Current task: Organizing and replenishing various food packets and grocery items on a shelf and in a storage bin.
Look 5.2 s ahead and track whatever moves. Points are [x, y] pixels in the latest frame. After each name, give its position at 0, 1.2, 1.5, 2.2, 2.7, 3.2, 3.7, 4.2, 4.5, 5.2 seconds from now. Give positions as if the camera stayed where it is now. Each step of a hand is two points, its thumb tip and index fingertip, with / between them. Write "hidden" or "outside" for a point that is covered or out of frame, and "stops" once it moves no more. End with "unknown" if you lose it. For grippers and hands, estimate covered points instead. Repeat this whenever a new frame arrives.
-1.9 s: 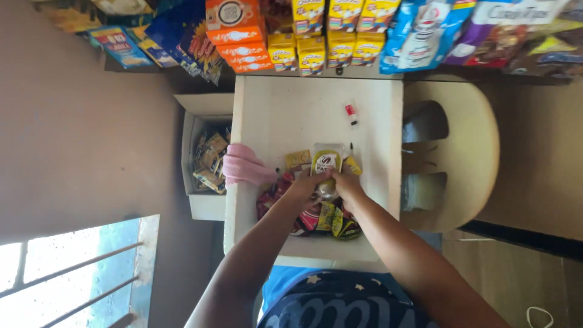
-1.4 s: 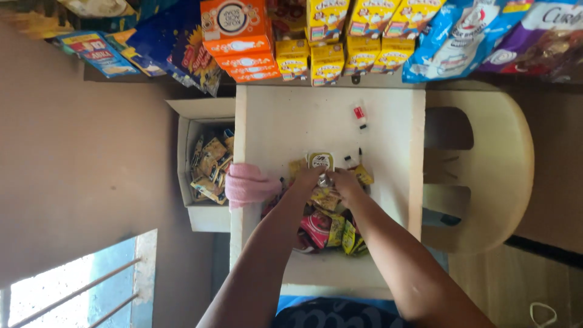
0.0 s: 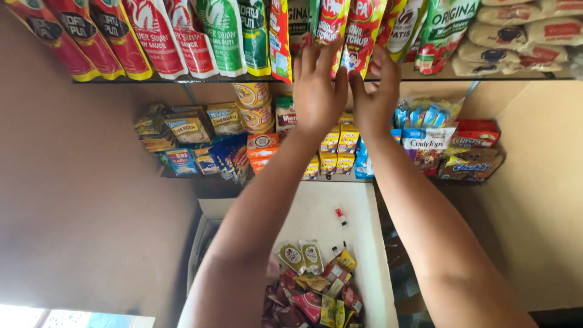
red and yellow Papa banana ketchup pouch: [332, 26] [342, 81] [304, 159] [288, 294] [275, 262] [273, 257] stops
red and yellow Papa banana ketchup pouch: [362, 36] [372, 104] [332, 170] [308, 291] [307, 259] [305, 255] stops
red and yellow ketchup pouch: [280, 41] [280, 41] [280, 41] [280, 41] [280, 41] [280, 41] [280, 41] [249, 28] [262, 29] [292, 98]
green Del Monte tomato sauce pouch: [301, 23] [301, 23] [301, 23] [301, 23] [301, 23] [301, 23] [301, 23] [268, 17] [269, 7] [329, 79]
left hand: [341, 69]/[338, 39] [353, 125]/[343, 97] [321, 183]/[307, 171] [294, 294]/[292, 292] [298, 266]/[297, 261] [291, 162]/[291, 156] [265, 72]/[241, 44] [271, 76]/[244, 52] [278, 86]/[253, 53] [304, 126]/[286, 95]
right hand: [352, 74]/[373, 50] [367, 126]/[383, 105] [334, 183]/[341, 168] [305, 294]/[304, 289] [305, 266]/[303, 264] [298, 163]/[296, 158] [278, 71]/[291, 35] [257, 58]/[297, 21] [264, 56]/[288, 32] [303, 108]/[318, 85]

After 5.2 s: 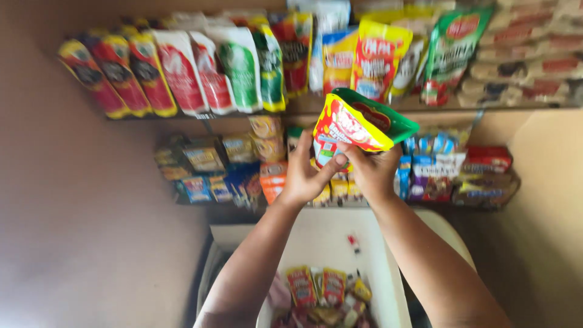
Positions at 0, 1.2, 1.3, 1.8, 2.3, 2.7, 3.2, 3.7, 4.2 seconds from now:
red and yellow ketchup pouch: [344, 135] [293, 280] [292, 276] [294, 263] stops
green Del Monte tomato sauce pouch: [383, 118] [317, 283] [314, 281] [315, 271] [317, 261] stops
red and yellow Papa banana ketchup pouch: [376, 62] [376, 62] [376, 62] [376, 62] [376, 62] [376, 62] [363, 44] [364, 49] [362, 66]
yellow and blue Mang Tomas sauce pouch: [339, 62] [339, 62] [339, 62] [339, 62] [339, 62] [327, 41] [334, 49] [333, 53] [333, 70]
silver and olive patis pouch: [409, 68] [409, 68] [409, 68] [409, 68] [409, 68] [385, 52] [380, 34] [369, 37] [363, 59]
left hand: [344, 158]/[325, 128] [301, 291]/[296, 290] [302, 296]/[295, 295] [320, 243]/[321, 239] [350, 115]/[341, 103] [340, 77]/[304, 54] [350, 82]/[318, 68] [348, 88]/[333, 68] [343, 107]/[331, 75]
right hand: [343, 141]/[358, 119] [318, 292]/[319, 285] [321, 296]/[321, 289] [324, 240]/[321, 235] [361, 113]/[369, 100] [358, 81]/[383, 53] [355, 78]/[386, 59] [348, 88]/[369, 70] [349, 105]/[355, 87]

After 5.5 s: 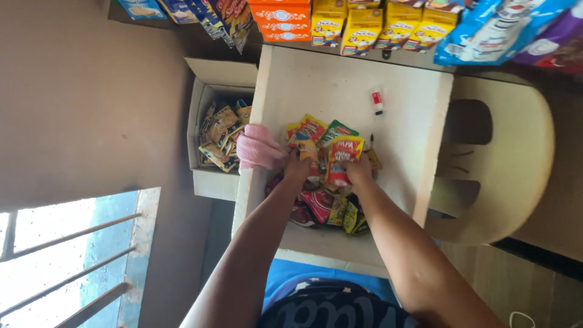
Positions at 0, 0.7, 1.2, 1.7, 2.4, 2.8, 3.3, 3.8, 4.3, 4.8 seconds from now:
green Del Monte Original sauce pouch: hidden hidden hidden hidden hidden hidden hidden [435, 80] [345, 146] [346, 108]
red and yellow Papa banana ketchup pouch: hidden hidden hidden hidden hidden hidden hidden [377, 58] [318, 141] [322, 106]
left hand: [311, 159]/[295, 147] [328, 140]/[330, 132] outside unknown
right hand: [341, 161]/[345, 152] [330, 141]/[330, 131] outside unknown

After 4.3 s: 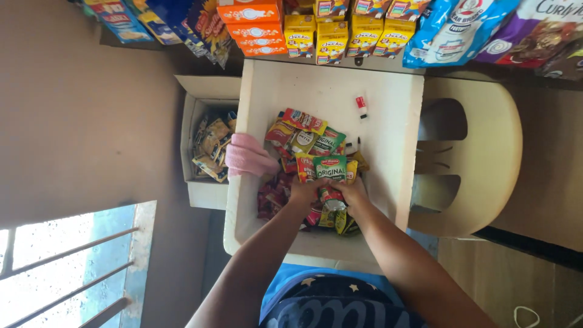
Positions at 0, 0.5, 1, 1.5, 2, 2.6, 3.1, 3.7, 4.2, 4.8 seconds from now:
green Del Monte Original sauce pouch: [331, 178] [333, 136] [362, 109] stops
red and yellow Papa banana ketchup pouch: [306, 169] [311, 129] [317, 126] hidden hidden hidden hidden hidden hidden hidden
left hand: [326, 181]/[312, 173] [316, 148]/[298, 133] [330, 150]/[332, 145] [428, 31]/[434, 22] unknown
right hand: [328, 181]/[332, 175] [327, 148]/[341, 144] [333, 153]/[333, 144] [447, 35]/[445, 26] unknown

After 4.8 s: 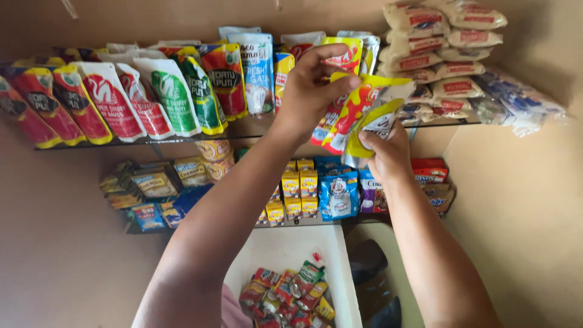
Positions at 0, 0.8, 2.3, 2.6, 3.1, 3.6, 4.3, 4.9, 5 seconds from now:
silver and olive patis pouch: [375, 126] [307, 268] [276, 262] stops
red and yellow Papa ketchup pouches: [343, 114] [272, 267] [255, 275] stops
blue and white Coco Mama pouch: [255, 75] [255, 75] [255, 75] [255, 75] [255, 75] [243, 75] [262, 79] [288, 87] [291, 83]
yellow and blue Mang Tomas sauce pouch: [283, 77] [283, 77] [283, 77] [283, 77] [283, 77] [271, 81] [290, 83] [318, 88] [324, 89]
left hand: [359, 86]/[350, 55] [282, 271]/[272, 260] [272, 272]/[272, 270] [285, 230]/[286, 225] [271, 148]/[266, 138] [257, 117]/[247, 94] [267, 127]/[260, 94] [288, 107]/[277, 91] [288, 108]/[278, 88]
right hand: [363, 135]/[371, 106] [298, 263]/[297, 258] [271, 270]/[268, 266] [289, 227]/[285, 226] [295, 151]/[295, 147] [254, 98]/[269, 83] [274, 95]/[288, 87] [290, 101]/[301, 82] [293, 102]/[305, 83]

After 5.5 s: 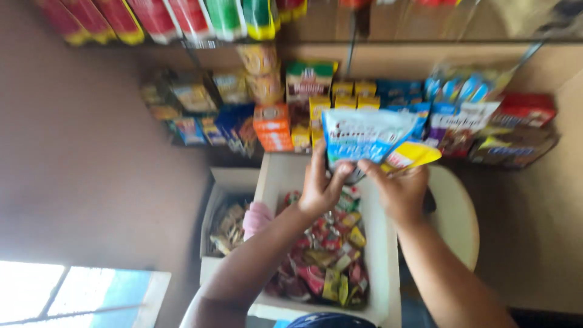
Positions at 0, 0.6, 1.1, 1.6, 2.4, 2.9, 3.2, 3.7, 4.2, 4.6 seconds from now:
blue and white Coco Mama pouch: [363, 141] [292, 235] [279, 202] [279, 187] [279, 187] hidden hidden hidden hidden hidden
yellow and blue Mang Tomas sauce pouch: [408, 158] [322, 247] [305, 207] [317, 199] stops
Papa ketchup and silver patis pouch bunch: outside outside outside outside outside outside outside outside outside [373, 54]
left hand: [349, 167]/[333, 138] [298, 244]/[295, 241] [287, 215]/[273, 210] [298, 210]/[298, 207] [366, 7]/outside [385, 2]/outside outside outside [398, 10]/outside [359, 91]/[352, 55]
right hand: [363, 162]/[373, 144] [318, 250]/[319, 243] [299, 213]/[305, 201] [297, 207]/[293, 204] [398, 27]/[411, 1] outside outside outside outside [380, 65]/[403, 31]

